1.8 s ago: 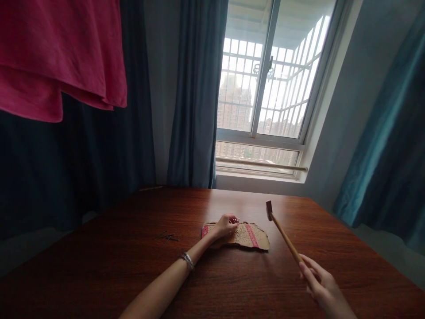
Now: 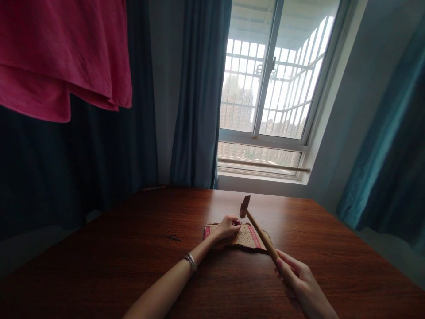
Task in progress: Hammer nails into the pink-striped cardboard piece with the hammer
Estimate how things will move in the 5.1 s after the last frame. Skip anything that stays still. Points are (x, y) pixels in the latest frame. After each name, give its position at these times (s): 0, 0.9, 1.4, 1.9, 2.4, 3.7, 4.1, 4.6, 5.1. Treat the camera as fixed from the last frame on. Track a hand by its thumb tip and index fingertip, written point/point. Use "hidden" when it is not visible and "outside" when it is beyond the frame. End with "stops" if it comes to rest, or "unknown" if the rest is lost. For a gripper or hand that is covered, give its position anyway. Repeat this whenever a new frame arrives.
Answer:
wooden-handled hammer: (262, 237) (263, 238) (266, 238) (266, 242) (262, 241) (261, 236) (262, 236) (284, 239) (296, 248)
left hand: (239, 226)/(240, 227) (239, 227)/(240, 228) (239, 228)/(241, 227) (240, 226)/(240, 227) (241, 227)/(240, 229) (240, 227)/(239, 229) (240, 227)/(241, 227) (228, 216)/(234, 211) (227, 218)/(232, 216)
right hand: (277, 259)/(270, 252) (276, 260)/(269, 252) (282, 260)/(273, 251) (280, 263)/(273, 255) (277, 260)/(270, 252) (274, 255)/(269, 248) (278, 255)/(271, 248) (294, 262)/(294, 252) (309, 271)/(307, 263)

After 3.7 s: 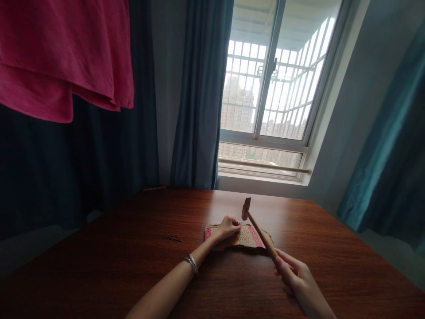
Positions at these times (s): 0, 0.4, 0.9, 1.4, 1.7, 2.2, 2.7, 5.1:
wooden-handled hammer: (264, 238) (267, 239) (287, 242) (298, 250) (299, 251) (298, 251) (306, 259) (306, 259)
left hand: (241, 228)/(240, 230) (241, 228)/(242, 228) (229, 217)/(235, 211) (228, 219)/(233, 217) stops
right hand: (276, 257)/(271, 249) (280, 257)/(273, 250) (295, 264)/(295, 254) (311, 274)/(308, 265) (312, 275)/(307, 266) (310, 278)/(306, 270) (292, 255)/(288, 246) (254, 235)/(247, 232)

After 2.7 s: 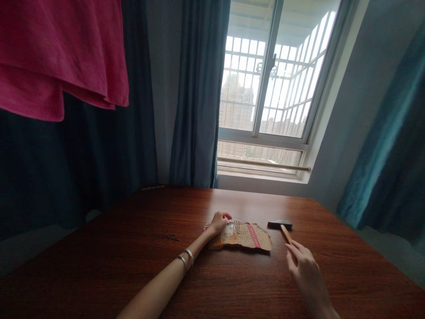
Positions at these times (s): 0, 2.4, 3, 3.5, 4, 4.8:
small metal nail: hidden hidden (222, 213) (246, 225) (249, 224) (240, 225)
right hand: (290, 254)/(287, 245) (252, 234)/(246, 231) (253, 227)/(248, 224) (248, 227)/(244, 226) (252, 224)/(250, 222) (243, 224)/(241, 224)

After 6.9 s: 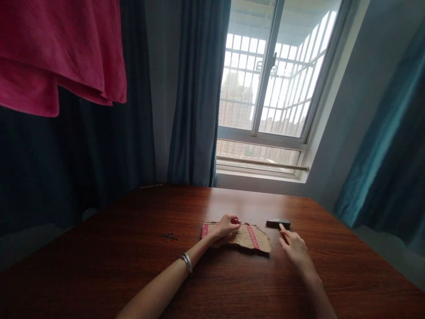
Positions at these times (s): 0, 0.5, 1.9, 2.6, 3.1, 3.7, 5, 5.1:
wooden-handled hammer: (283, 229) (296, 253) (263, 236) (260, 240) (261, 235) (261, 241) (300, 245) (301, 246)
left hand: (239, 226)/(241, 225) (239, 226)/(240, 227) (239, 227)/(240, 227) (238, 228)/(241, 228) (238, 228)/(240, 228) (238, 227)/(240, 228) (223, 217)/(230, 211) (222, 216)/(228, 212)
right hand: (282, 237)/(281, 232) (301, 268)/(304, 269) (275, 254)/(276, 266) (273, 257)/(269, 264) (273, 256)/(268, 263) (273, 260)/(266, 260) (306, 261)/(305, 253) (308, 262)/(307, 254)

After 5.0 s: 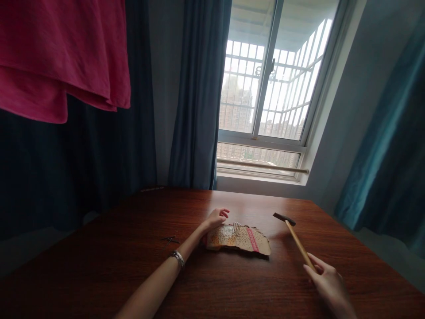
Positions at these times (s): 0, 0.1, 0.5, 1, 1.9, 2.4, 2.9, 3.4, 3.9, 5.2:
wooden-handled hammer: (301, 247) (302, 248) (300, 250) (298, 252) (305, 262) stops
small metal nail: hidden hidden hidden hidden hidden hidden hidden hidden (209, 235) (245, 225)
left hand: (224, 220)/(230, 214) (223, 219)/(229, 215) (224, 220)/(229, 218) (224, 221)/(230, 219) (224, 222)/(230, 219) (190, 212)/(192, 212) (164, 234)/(169, 235) (163, 235)/(168, 236) (208, 236)/(207, 237) (236, 223)/(238, 211)
right hand: (306, 264)/(306, 256) (309, 265)/(308, 257) (308, 267)/(306, 258) (307, 273)/(303, 263) (248, 237)/(244, 231) (249, 238)/(245, 228) (252, 237)/(247, 228) (253, 238)/(247, 232) (244, 238)/(239, 237) (247, 223)/(244, 224)

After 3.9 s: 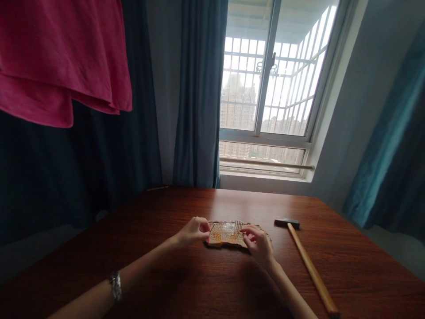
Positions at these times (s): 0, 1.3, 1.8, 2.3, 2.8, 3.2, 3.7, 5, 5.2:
small metal nail: (210, 231) (247, 222) (243, 224) stops
left hand: (209, 233)/(209, 234) (237, 220)/(240, 209) (240, 223)/(243, 213) (239, 224)/(243, 216) (244, 224)/(245, 222) stops
right hand: (245, 235)/(240, 233) (248, 220)/(246, 221) (246, 223)/(241, 223) (246, 224)/(242, 226) (246, 225)/(242, 227) (247, 225)/(243, 227) (255, 224)/(251, 224) (253, 225)/(249, 225) (259, 222)/(255, 221)

